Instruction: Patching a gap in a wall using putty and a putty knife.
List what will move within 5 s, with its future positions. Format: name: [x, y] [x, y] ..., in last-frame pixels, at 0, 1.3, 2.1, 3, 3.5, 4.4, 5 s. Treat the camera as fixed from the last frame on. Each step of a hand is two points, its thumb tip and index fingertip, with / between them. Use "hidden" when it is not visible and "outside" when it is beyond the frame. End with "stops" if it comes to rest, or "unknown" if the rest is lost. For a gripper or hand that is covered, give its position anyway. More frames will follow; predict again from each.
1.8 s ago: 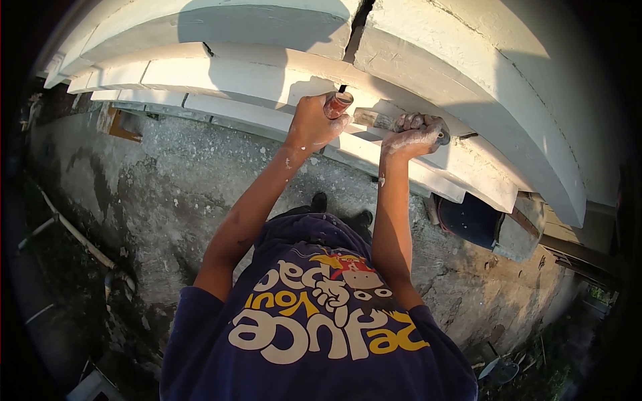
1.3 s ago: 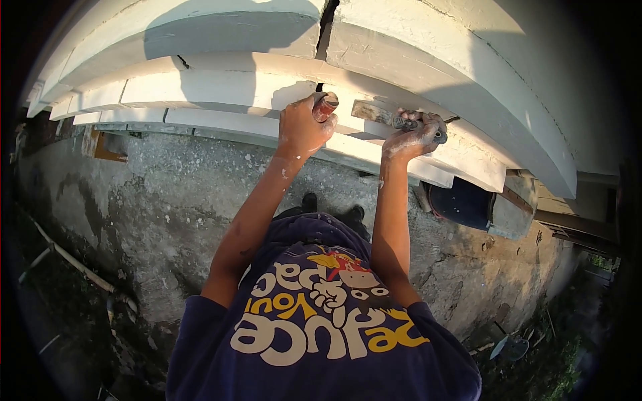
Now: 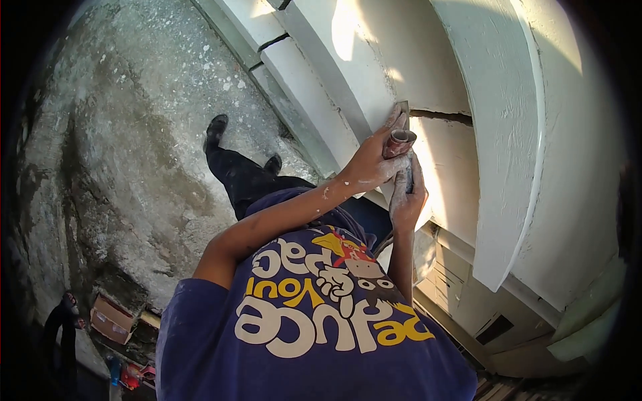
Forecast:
grey-handled putty knife: [405, 168] [411, 158] [407, 144] [401, 117] [395, 98] [383, 75] [371, 47]
scraper with red-brown handle: [398, 144] [402, 132] [395, 113] [387, 84] [375, 66] [356, 45] [344, 15]
left hand: [403, 163]/[404, 121] [411, 150]/[403, 107] [405, 136]/[405, 115] [400, 100]/[396, 96] [390, 82]/[389, 82] [375, 54]/[378, 55] [358, 23]/[362, 25]
right hand: [401, 172]/[412, 154] [401, 161]/[413, 141] [401, 149]/[412, 131] [396, 121]/[404, 102] [392, 103]/[397, 87] [376, 76]/[384, 59] [363, 52]/[371, 39]

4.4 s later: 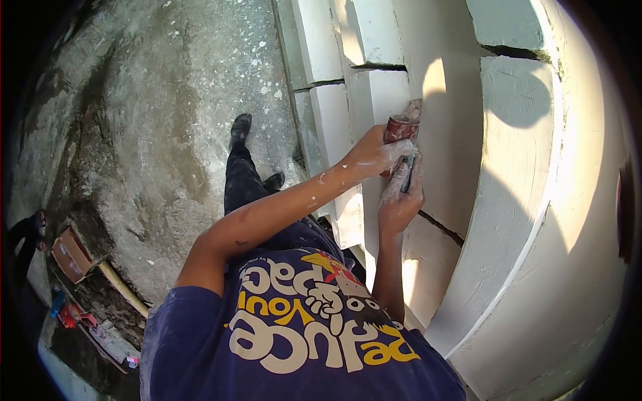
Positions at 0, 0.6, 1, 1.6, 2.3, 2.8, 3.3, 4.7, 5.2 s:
grey-handled putty knife: [409, 166] [411, 138] [411, 144] [406, 161] [412, 143] [412, 150] [410, 135] [406, 139] [409, 142]
scraper with red-brown handle: [399, 131] [402, 98] [405, 106] [403, 123] [407, 104] [407, 113] [403, 99] stops
left hand: [412, 148]/[413, 147] [411, 113]/[414, 114] [417, 123]/[416, 113] [413, 133]/[414, 120] [413, 123]/[413, 120] [415, 126]/[415, 121] [412, 114]/[414, 107] [411, 112]/[413, 102] [417, 116]/[417, 100]
right hand: [403, 167]/[416, 152] [403, 141]/[415, 129] [405, 142]/[416, 130] [400, 160]/[413, 146] [404, 145]/[415, 132] [408, 149]/[420, 136] [404, 130]/[418, 117] [399, 140]/[415, 125] [411, 138]/[417, 126]

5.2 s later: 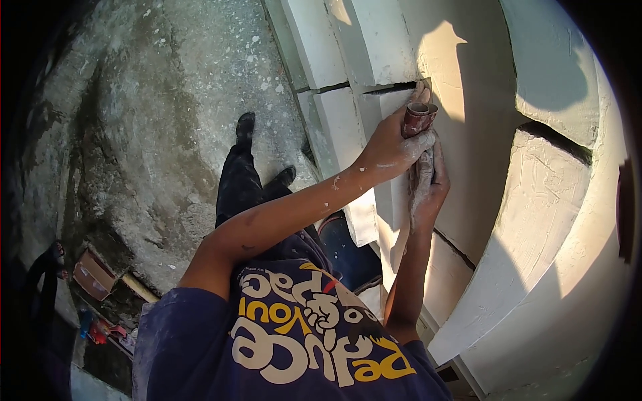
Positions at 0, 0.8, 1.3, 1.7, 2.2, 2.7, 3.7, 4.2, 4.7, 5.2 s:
grey-handled putty knife: [421, 158] [424, 150] [419, 159] [432, 143] [422, 132] [424, 102] [418, 63] [412, 66] [405, 24] [365, 162]
scraper with red-brown handle: [417, 120] [417, 107] [418, 112] [424, 99] [416, 86] [417, 58] [408, 20] [405, 21] outside [338, 146]
left hand: [431, 138]/[430, 117] [428, 124]/[425, 91] [430, 129]/[428, 96] [434, 121]/[434, 97] [427, 105]/[428, 82] [424, 75]/[428, 56] [415, 35]/[416, 22] [412, 27]/[412, 26] outside [351, 160]/[368, 122]
right hand: [424, 156]/[430, 138] [417, 145]/[430, 127] [414, 152]/[428, 132] [426, 134]/[437, 117] [413, 133]/[427, 113] [412, 104]/[428, 87] [407, 61]/[422, 48] [402, 55]/[418, 45] [396, 19]/[410, 12] [349, 179]/[374, 159]

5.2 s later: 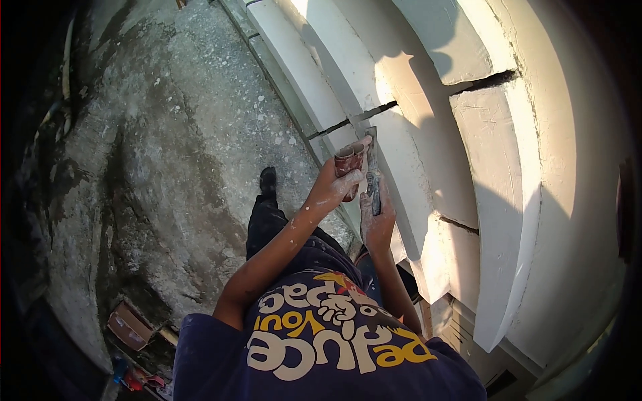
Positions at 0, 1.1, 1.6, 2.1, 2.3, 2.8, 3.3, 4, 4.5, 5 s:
grey-handled putty knife: [373, 176] [424, 285] [428, 281] [441, 270] [461, 269] [452, 270] [464, 262] [486, 234] [483, 227] [446, 224]
scraper with red-brown handle: [348, 166] [438, 231] [426, 254] [425, 240] [422, 243] [433, 256] [444, 285] [462, 266] [463, 263] [438, 244]
left hand: [360, 175]/[367, 143] [438, 249]/[446, 221] [425, 269]/[443, 242] [428, 257]/[432, 230] [426, 257]/[434, 225] [435, 274]/[452, 232] [443, 294]/[469, 260] [454, 282]/[482, 248] [455, 278]/[480, 243] [432, 260]/[441, 233]
right hand: [363, 194]/[380, 173] [409, 298]/[423, 289] [420, 293]/[433, 285] [431, 265]/[437, 256] [457, 263]/[463, 253] [421, 290]/[460, 247] [446, 289]/[460, 254] [466, 264]/[466, 246] [461, 262]/[461, 249] [435, 250]/[429, 240]

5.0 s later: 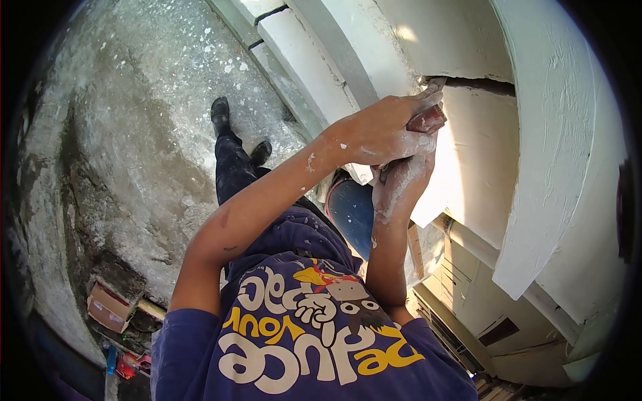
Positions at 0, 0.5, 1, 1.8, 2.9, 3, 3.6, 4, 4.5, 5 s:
grey-handled putty knife: [433, 88] [448, 88] [471, 94] [452, 88] hidden hidden [442, 85] [447, 72] [449, 77] [436, 76]
scraper with red-brown handle: [426, 120] [433, 118] [453, 118] [427, 105] [416, 60] [415, 58] [421, 70] [416, 53] [430, 67] [414, 54]
left hand: [421, 144]/[428, 108] [429, 144]/[431, 114] [452, 149]/[449, 127] [422, 124]/[419, 102] [413, 82]/[415, 83] [413, 81]/[414, 82] [409, 89]/[413, 87] [413, 76]/[426, 73] [417, 85]/[425, 84] [407, 76]/[413, 78]
right hand: [422, 129]/[411, 116] [427, 130]/[422, 114] [445, 135]/[437, 119] [415, 101]/[405, 93] [406, 79]/[430, 65] [404, 77]/[428, 63] [389, 87]/[413, 65] [390, 74]/[428, 63] [399, 81]/[418, 62] [395, 76]/[416, 64]

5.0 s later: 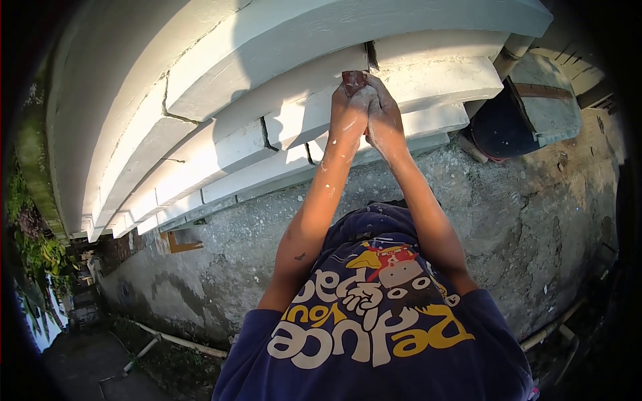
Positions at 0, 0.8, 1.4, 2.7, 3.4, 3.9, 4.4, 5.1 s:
grey-handled putty knife: [369, 64] [375, 61] [380, 86] [381, 94] [382, 87] [391, 111] [450, 100] [484, 59]
scraper with red-brown handle: [353, 82] [367, 77] [373, 97] [368, 100] [367, 93] [372, 106] [407, 98] [487, 73]
left hand: [370, 90]/[372, 84] [380, 89]/[381, 83] [388, 101]/[385, 89] [380, 103]/[373, 85] [382, 98]/[378, 81] [387, 110]/[379, 93] [423, 100]/[409, 84] [498, 76]/[460, 54]
right hand: [371, 95]/[361, 76] [381, 90]/[367, 74] [392, 110]/[379, 89] [379, 122]/[381, 108] [384, 114]/[384, 96] [396, 137]/[394, 102] [465, 123]/[466, 107] [498, 68]/[487, 55]

